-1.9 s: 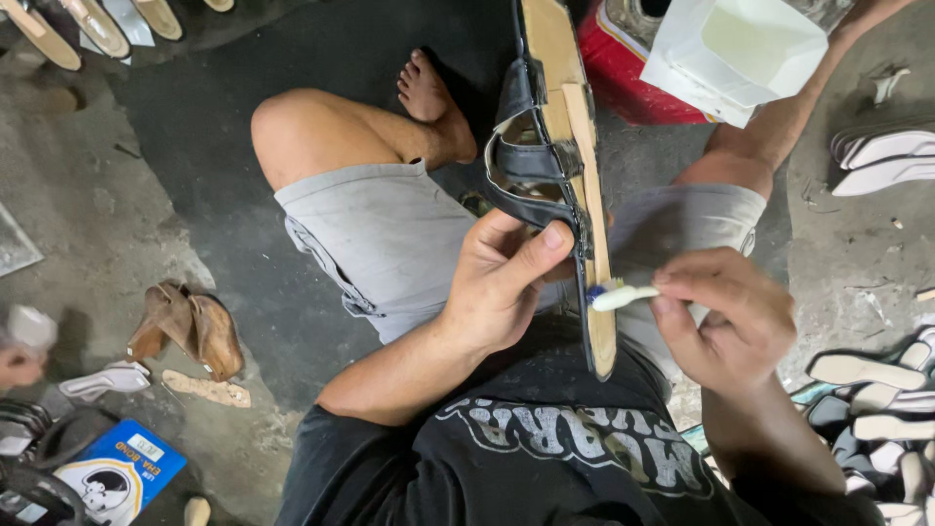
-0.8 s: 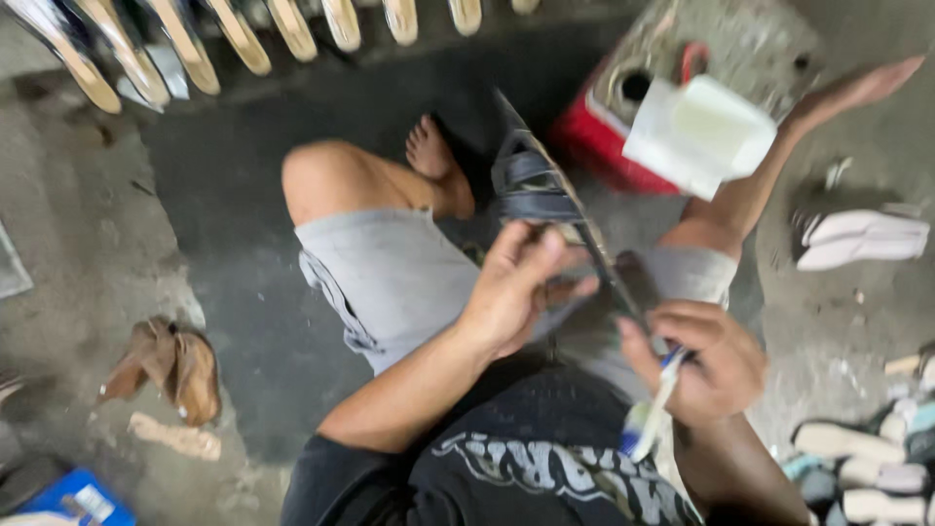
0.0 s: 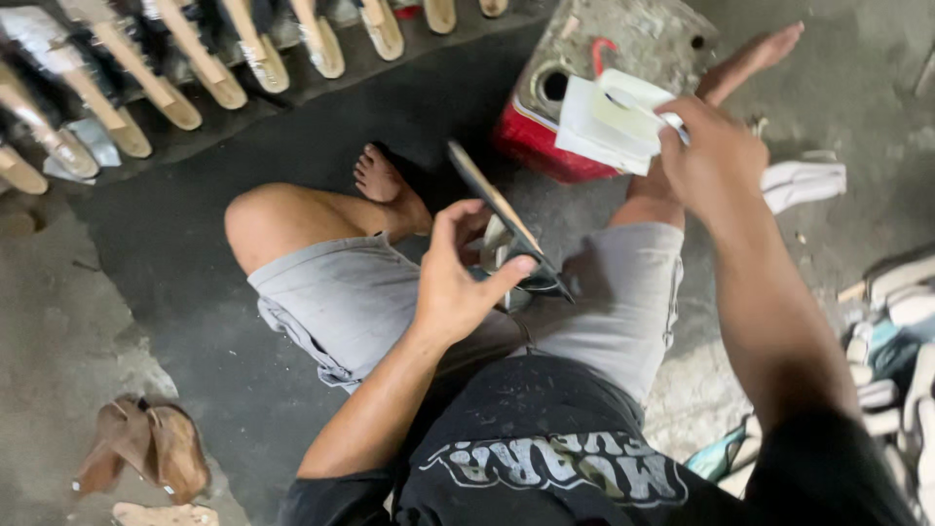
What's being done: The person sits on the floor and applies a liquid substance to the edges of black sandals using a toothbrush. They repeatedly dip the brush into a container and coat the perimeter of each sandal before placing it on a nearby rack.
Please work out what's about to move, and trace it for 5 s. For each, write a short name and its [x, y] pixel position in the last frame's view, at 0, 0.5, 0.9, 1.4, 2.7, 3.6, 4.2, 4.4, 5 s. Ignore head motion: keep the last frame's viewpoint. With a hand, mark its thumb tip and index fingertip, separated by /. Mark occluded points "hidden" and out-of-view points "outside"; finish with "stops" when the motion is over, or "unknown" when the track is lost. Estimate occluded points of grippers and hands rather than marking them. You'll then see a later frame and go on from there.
white and blue toothbrush: [665, 120] [678, 142] [587, 277] [573, 291] [613, 225] [595, 273] [593, 295] [599, 272] [630, 211]
black sandal with tan sole: [511, 234] [486, 226] [512, 224] [514, 223] [558, 270] [546, 269] [542, 261] [539, 265] [513, 257]
left hand: [528, 264]/[478, 208] [505, 254]/[470, 214] [516, 256]/[494, 258] [515, 254]/[507, 250] [548, 330]/[550, 245] [531, 302]/[539, 220] [523, 284]/[523, 212] [525, 287]/[525, 215] [481, 261]/[486, 207]
right hand: [664, 132]/[663, 114] [686, 155]/[680, 144] [600, 282]/[594, 261] [576, 296]/[576, 281] [611, 232]/[620, 218] [602, 275]/[611, 265] [602, 289]/[605, 280] [607, 272]/[613, 264] [641, 221]/[640, 209]

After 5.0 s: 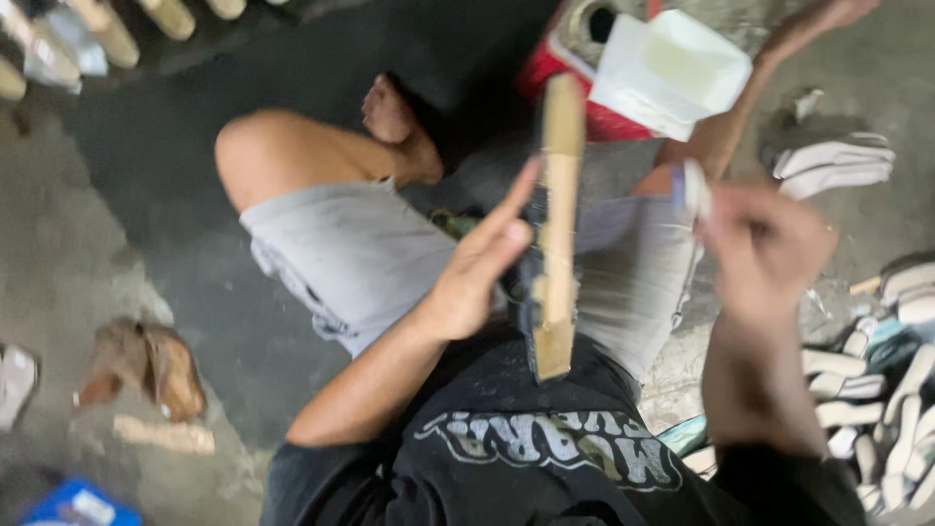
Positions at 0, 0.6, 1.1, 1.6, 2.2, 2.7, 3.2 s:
white and blue toothbrush: [692, 194] [732, 122] [640, 265] [640, 273] [644, 274] [638, 305] [638, 277]
black sandal with tan sole: [555, 231] [511, 218] [570, 201] [586, 214] stops
left hand: [521, 232]/[532, 170] [501, 212]/[500, 164] [561, 252]/[554, 156] [575, 275]/[567, 178] [578, 272]/[560, 176] [566, 257]/[555, 167] [571, 276]/[563, 172]
right hand: [703, 207]/[704, 193] [743, 128]/[738, 116] [647, 269]/[653, 257] [648, 272]/[653, 262] [652, 275]/[659, 266] [647, 299]/[653, 288] [648, 281]/[652, 267]

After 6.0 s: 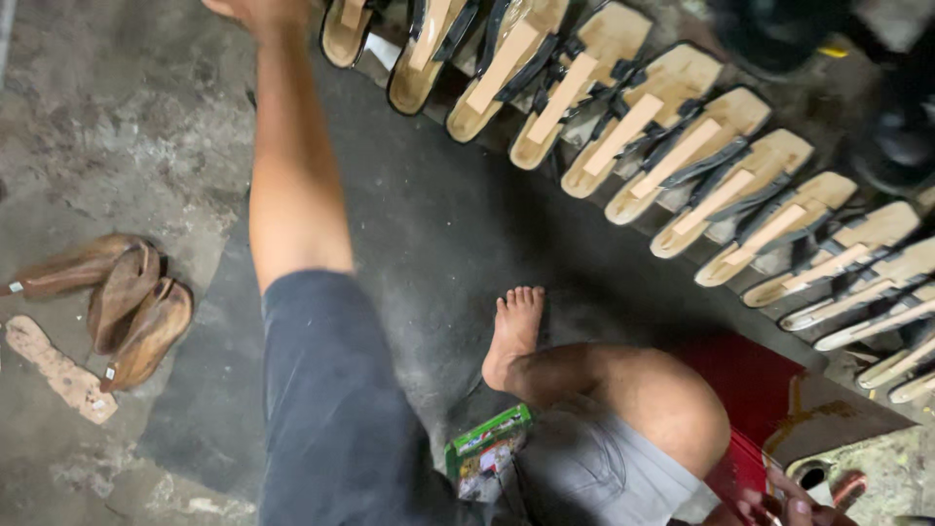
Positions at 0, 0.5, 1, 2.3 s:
white and blue toothbrush: hidden outside outside [786, 501]
black sandal with tan sole: hidden hidden [833, 522] outside
right hand: [803, 464]/[789, 447] [756, 511]/[759, 508] outside outside/[785, 512]

